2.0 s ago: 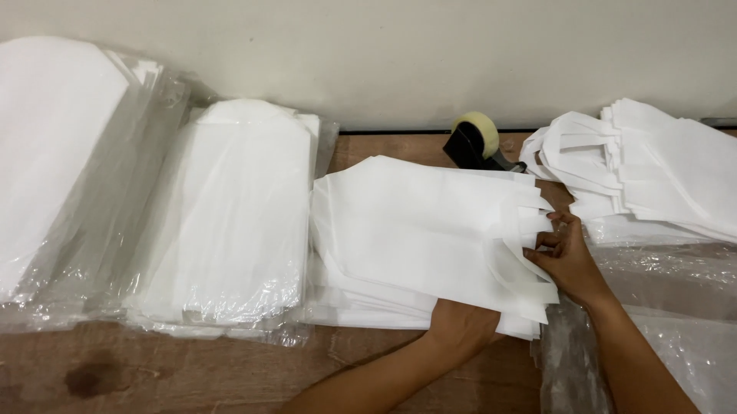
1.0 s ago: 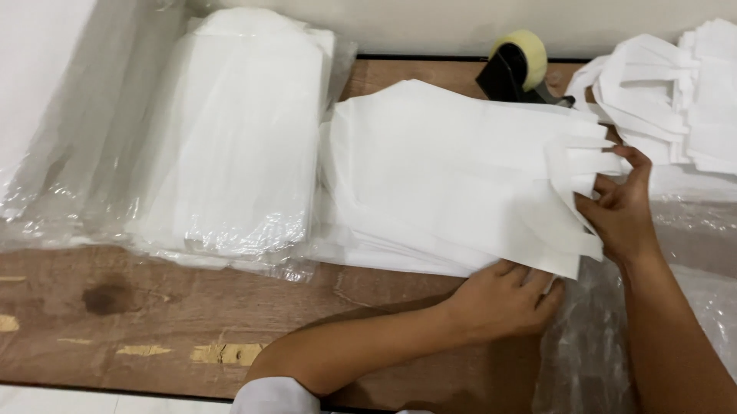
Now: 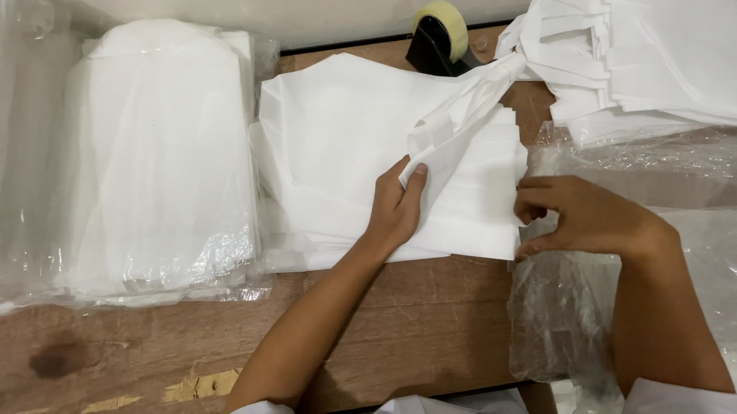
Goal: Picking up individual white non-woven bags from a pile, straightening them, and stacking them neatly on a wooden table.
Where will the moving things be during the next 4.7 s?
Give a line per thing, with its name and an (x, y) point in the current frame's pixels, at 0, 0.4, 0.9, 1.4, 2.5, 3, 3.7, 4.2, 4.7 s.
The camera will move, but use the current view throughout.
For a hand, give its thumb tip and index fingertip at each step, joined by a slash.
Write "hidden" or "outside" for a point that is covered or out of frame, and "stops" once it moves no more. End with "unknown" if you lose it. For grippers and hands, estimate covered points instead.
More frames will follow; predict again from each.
left hand: (422, 164)/(421, 193) (424, 165)/(430, 187) (426, 167)/(433, 185) (440, 176)/(446, 175) (425, 164)/(430, 186) (476, 225)/(465, 175) (452, 200)/(456, 182) (437, 178)/(433, 192) (454, 201)/(460, 177)
right hand: (518, 252)/(536, 231) (519, 263)/(504, 223) (515, 245)/(492, 236) (513, 221)/(496, 216) (524, 264)/(514, 242) (505, 195)/(499, 186) (492, 217)/(521, 195) (523, 258)/(514, 231) (515, 211)/(522, 186)

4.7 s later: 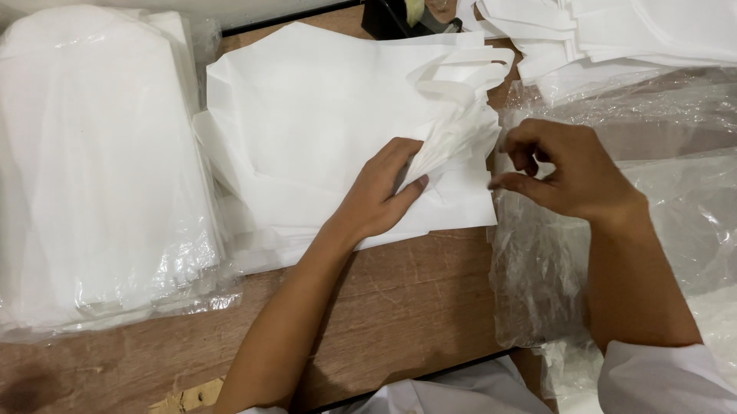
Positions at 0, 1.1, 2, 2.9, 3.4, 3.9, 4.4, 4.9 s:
stack of white non-woven bags: (346, 129) (346, 130) (355, 148) stops
white non-woven bag: (654, 25) (654, 25) (654, 25) (683, 4) outside (310, 132) (92, 236) (123, 266)
left hand: (426, 179)/(430, 152) (425, 175)/(425, 155) (436, 217)/(441, 161) (444, 231)/(443, 170) (440, 224)/(445, 175) (437, 210)/(444, 184) (427, 200)/(437, 192) (428, 201)/(436, 193)
right hand: (490, 182)/(495, 155) (492, 175)/(484, 168) (688, 39)/(705, 33) (633, 67)/(643, 18) outside outside outside (479, 45)/(492, 28)

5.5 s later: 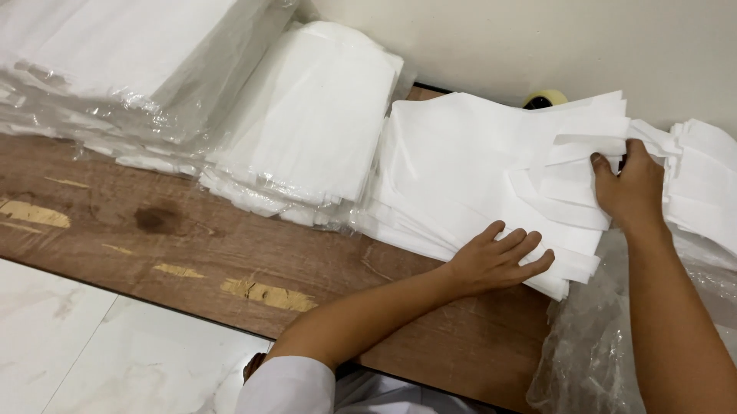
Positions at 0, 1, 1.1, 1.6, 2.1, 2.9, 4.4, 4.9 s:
stack of white non-woven bags: (484, 201) (495, 194) (499, 196) (498, 205) (488, 204) (482, 206) (483, 193) (475, 194)
left hand: (524, 250)/(547, 252) (481, 217)/(496, 225) (488, 211)/(506, 218) (502, 243)/(513, 250) (572, 217)/(535, 180) (493, 155)/(488, 154) (498, 165)/(500, 145) (501, 170)/(508, 151)
right hand: (598, 156)/(609, 155) (639, 176)/(670, 147) (654, 177)/(680, 154) (608, 223)/(624, 200) (580, 237)/(606, 203) (595, 225)/(627, 204) (613, 176)/(652, 141) (484, 209)/(488, 184)

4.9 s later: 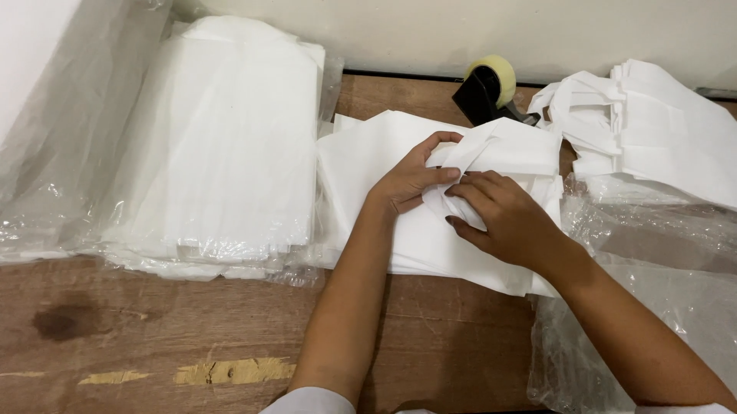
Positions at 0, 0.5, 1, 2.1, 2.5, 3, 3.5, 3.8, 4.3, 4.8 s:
left hand: (461, 172)/(463, 143) (402, 139)/(398, 126) (413, 130)/(404, 118) (417, 136)/(411, 115) (405, 133)/(401, 113) (434, 138)/(421, 119) (451, 164)/(445, 129) (457, 179)/(449, 134) (401, 141)/(400, 101) (421, 146)/(418, 114)
right hand: (452, 219)/(450, 191) (514, 240)/(517, 195) (584, 227)/(604, 162) (509, 173)/(518, 160) (511, 248)/(513, 202) (707, 177)/(695, 182) (429, 214)/(429, 204) (431, 217)/(434, 197) (507, 246)/(514, 200) (673, 194)/(673, 196)

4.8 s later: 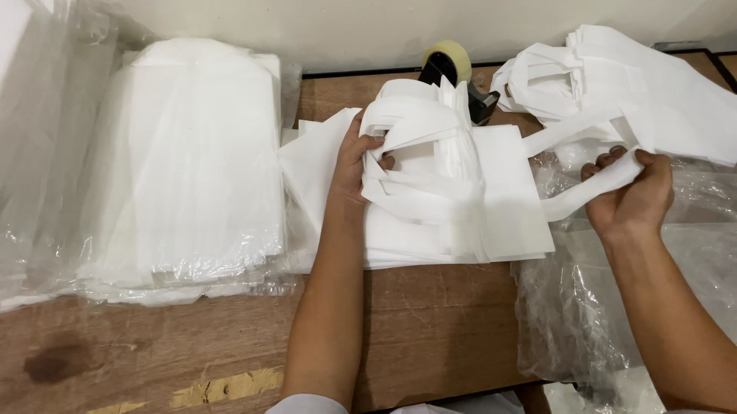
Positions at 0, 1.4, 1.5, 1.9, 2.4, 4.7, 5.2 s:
stack of white non-woven bags: (409, 182) (417, 189) (415, 188) (433, 193) (441, 190) hidden (431, 190)
left hand: (382, 142)/(376, 111) (472, 163)/(451, 119) (471, 165)/(450, 120) (474, 174)/(477, 139) (479, 175)/(478, 172) (406, 265)/(398, 222) (385, 261)/(392, 227)
right hand: (630, 155)/(630, 157) (486, 179)/(515, 121) (491, 173)/(506, 124) (514, 179)/(515, 128) (530, 182)/(523, 153) unknown

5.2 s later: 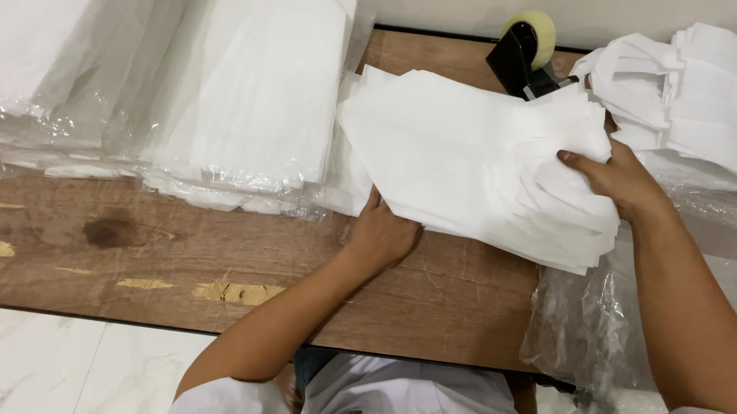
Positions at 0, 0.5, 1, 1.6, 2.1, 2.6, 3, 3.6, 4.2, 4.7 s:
stack of white non-woven bags: (478, 161) (474, 157) (484, 156) (450, 139) (453, 138) (470, 140) (461, 151) (469, 150) (469, 149) (463, 154)
left hand: (413, 221)/(428, 189) (410, 234)/(417, 218) (521, 230)/(580, 221) (473, 163)/(469, 121) (476, 168)/(470, 124) (500, 220)/(529, 168) (538, 161)/(522, 130) (595, 97)/(594, 86) (693, 131)/(658, 109) (624, 238)/(622, 177)
right hand: (562, 155)/(567, 135) (552, 143)/(563, 125) (574, 125)/(590, 115) (555, 170)/(549, 148) (718, 138)/(719, 156) (637, 109)/(662, 74) (642, 157)/(654, 147) (726, 155)/(657, 128) (603, 216)/(633, 151) (629, 184)/(618, 155)

